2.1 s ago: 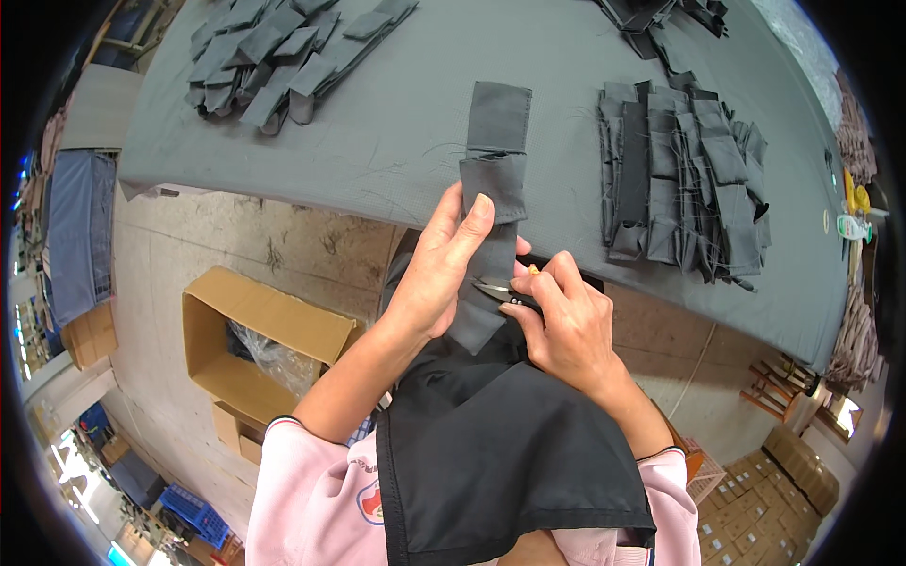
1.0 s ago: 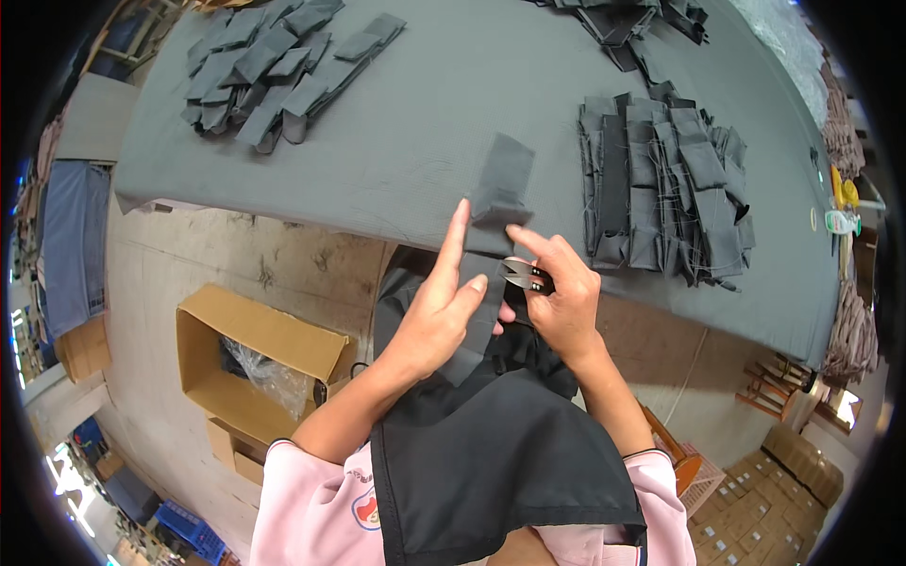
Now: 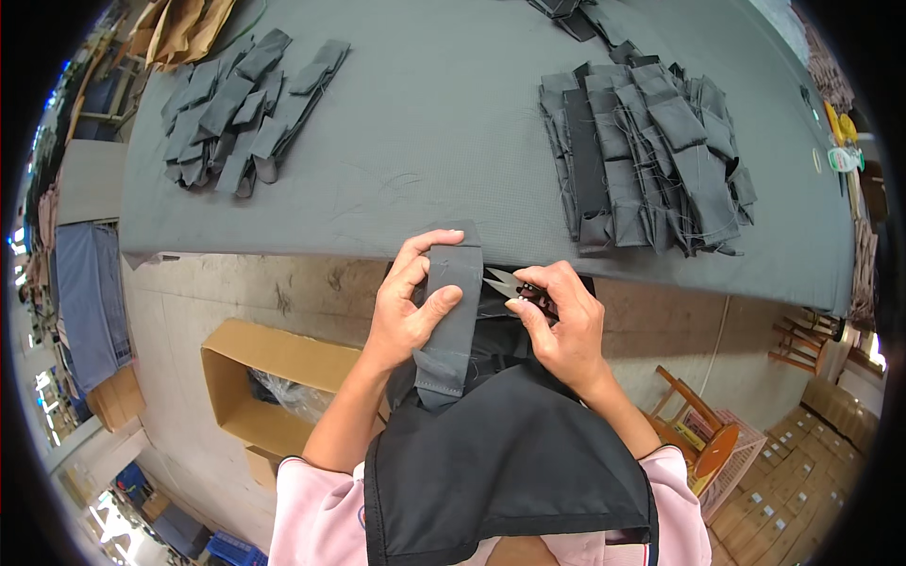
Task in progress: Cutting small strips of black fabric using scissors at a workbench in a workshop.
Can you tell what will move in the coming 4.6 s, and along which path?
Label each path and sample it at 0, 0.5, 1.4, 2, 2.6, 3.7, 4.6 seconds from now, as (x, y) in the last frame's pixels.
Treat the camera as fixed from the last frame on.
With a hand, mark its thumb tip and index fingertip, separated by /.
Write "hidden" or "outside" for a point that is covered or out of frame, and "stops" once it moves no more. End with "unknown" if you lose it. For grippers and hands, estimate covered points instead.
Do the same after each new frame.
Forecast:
black thread snips with orange cord: (524, 293) (528, 290) (504, 292) (504, 335) (542, 269) (525, 284) (516, 279)
dark grey looped fabric strip: (452, 311) (454, 313) (457, 310) (464, 272) (473, 276) (475, 269) (467, 269)
left hand: (463, 291)/(455, 278) (468, 299)/(449, 289) (480, 312)/(446, 299) (439, 204)/(437, 239) (428, 243)/(435, 213) (443, 277)/(461, 259) (468, 283)/(467, 273)
right hand: (514, 298)/(527, 276) (519, 296)/(526, 280) (504, 296)/(512, 281) (492, 317)/(473, 294) (505, 259)/(516, 267) (504, 292)/(524, 265) (511, 286)/(522, 261)

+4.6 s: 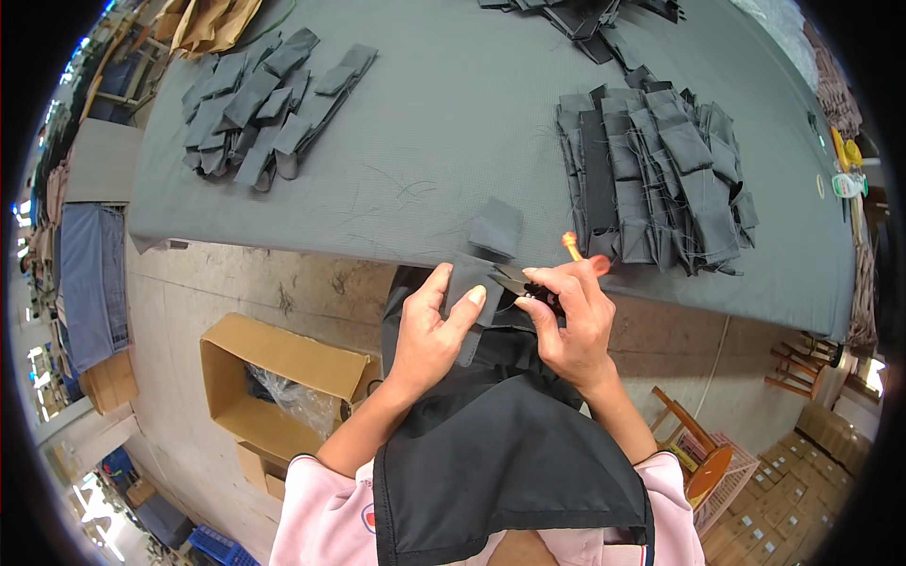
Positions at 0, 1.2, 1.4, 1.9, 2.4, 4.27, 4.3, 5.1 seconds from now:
black thread snips with orange cord: (525, 287) (518, 293) (519, 295) (520, 299) (519, 345) (526, 300) (526, 300) (554, 300)
dark grey looped fabric strip: (478, 276) (492, 295) (493, 296) (495, 299) (494, 303) (498, 293) stops
left hand: (479, 289)/(478, 280) (491, 317)/(487, 312) (492, 319)/(488, 315) (493, 323)/(486, 318) (493, 332)/(489, 317) (502, 312)/(502, 304) (501, 312)/(501, 304) (497, 308)/(494, 302)
right hand: (520, 295)/(532, 270) (531, 306)/(533, 282) (531, 310)/(533, 285) (534, 313)/(535, 291) (530, 308)/(512, 299) (530, 312)/(537, 291) (531, 312)/(537, 292) (547, 308)/(556, 286)

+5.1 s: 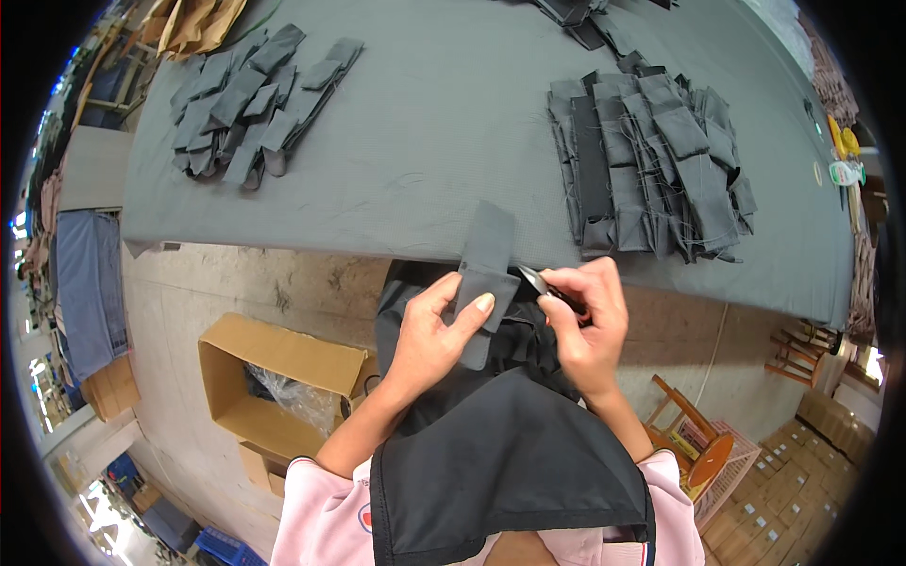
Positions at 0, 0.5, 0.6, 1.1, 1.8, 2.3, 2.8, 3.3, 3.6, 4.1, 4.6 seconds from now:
black thread snips with orange cord: (548, 289) (529, 234) (525, 238) (524, 239) (524, 311) (529, 313) (526, 313) (523, 309) (529, 306) (525, 309) (509, 314)
left hand: (489, 299)/(487, 293) (491, 293)/(501, 305) (489, 281)/(493, 299) (486, 275)/(467, 296) (463, 261)/(459, 284) (461, 264)/(463, 271) (465, 263)/(465, 280) stops
right hand: (540, 298)/(549, 275) (505, 239)/(505, 259) (497, 240)/(499, 260) (495, 244)/(502, 261) (522, 319)/(529, 299) (527, 321)/(536, 302) (526, 318)/(534, 301) (524, 317)/(532, 299) (529, 312)/(538, 297) (525, 314)/(533, 299) (519, 322)/(521, 305)

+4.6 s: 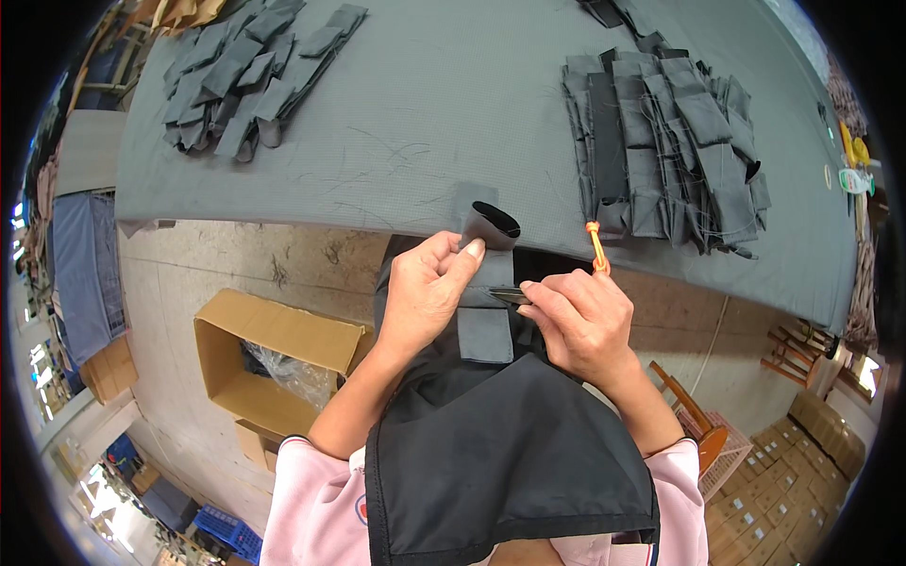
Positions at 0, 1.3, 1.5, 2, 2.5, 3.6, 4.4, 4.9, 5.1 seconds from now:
black thread snips with orange cord: (518, 297) (558, 316) (549, 284) (722, 203) (615, 233) (565, 199) (559, 240) (548, 240) (544, 238)
dark grey looped fabric strip: (486, 275) (497, 277) (464, 215) (249, 56) stops
dark grey looped fabric strip: (712, 144) (712, 144) (712, 144) (712, 144) (582, 134) (533, 211) (498, 256) (497, 264) (498, 266)
left hand: (477, 243)/(469, 265) (482, 235)/(491, 232) (431, 210)/(450, 203) (221, 119)/(207, 86) (606, 174)/(557, 121) (517, 214)/(515, 185) (495, 170)/(480, 228) (501, 179)/(475, 229) (502, 182)/(475, 231)
right hand: (528, 306)/(532, 288) (539, 322)/(558, 300) (523, 302)/(534, 258) (710, 199)/(747, 174) (601, 233)/(621, 218) (564, 207)/(562, 171) (555, 253)/(572, 216) (549, 254)/(558, 219) (550, 254)/(556, 223)

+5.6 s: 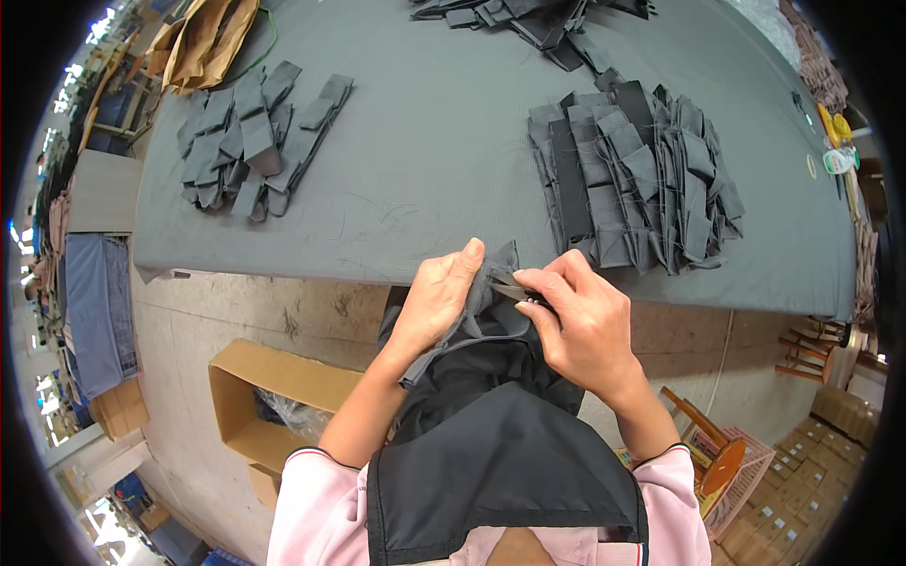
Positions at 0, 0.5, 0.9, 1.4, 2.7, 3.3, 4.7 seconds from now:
black thread snips with orange cord: (521, 294) (519, 291) (528, 300) (514, 321) (499, 367) (518, 352) (513, 327)
dark grey looped fabric strip: (474, 314) (477, 315) (464, 337) (459, 343) (465, 377) (469, 377) (470, 280)
left hand: (477, 238)/(459, 289) (479, 243)/(459, 287) (489, 256)/(487, 309) (491, 266)/(491, 315) (521, 333)/(529, 362) (525, 337)/(510, 369) (475, 327)/(458, 275)
right hand: (527, 301)/(528, 280) (532, 302)/(531, 282) (530, 307)/(523, 288) (530, 325)/(529, 306) (542, 372)/(510, 357) (544, 364)/(515, 345) (524, 336)/(522, 314)

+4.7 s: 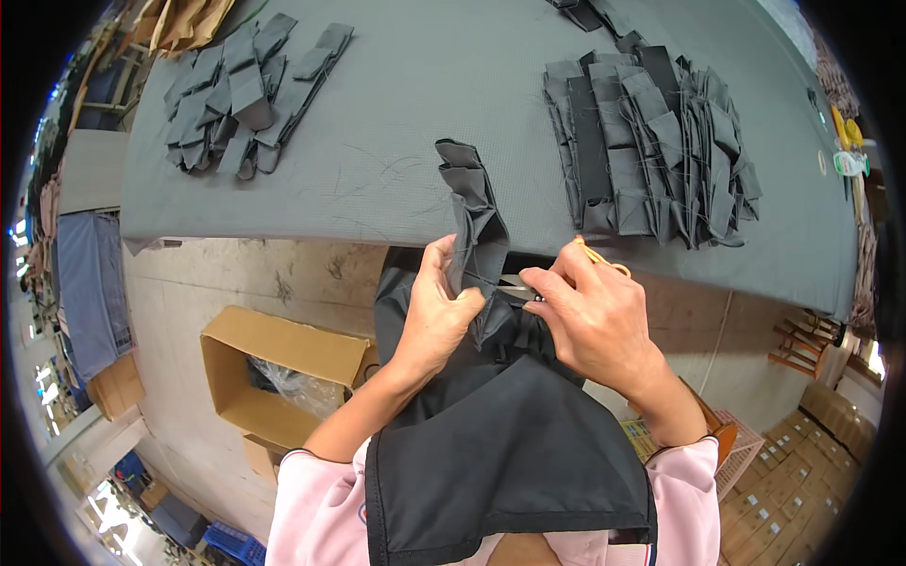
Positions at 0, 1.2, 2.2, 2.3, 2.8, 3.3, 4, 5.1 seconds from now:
black thread snips with orange cord: (527, 294) (509, 252) (474, 307) (484, 312) (485, 309) (479, 271) (520, 277) (499, 295)
dark grey looped fabric strip: (477, 241) (456, 225) (442, 218) (442, 221) (444, 220) (445, 211) (448, 224) (463, 243)
left hand: (482, 293)/(464, 235) (465, 236)/(470, 220) (402, 206)/(466, 196) (402, 207)/(465, 197) (404, 210)/(470, 202) (415, 226)/(467, 215) (415, 228)/(460, 220) (440, 242)/(476, 232)
right hand: (538, 304)/(538, 280) (494, 264)/(499, 231) (479, 317)/(483, 297) (483, 319)/(487, 299) (483, 314)/(489, 295) (478, 282)/(487, 259) (508, 282)/(525, 260) (486, 303)/(498, 276)

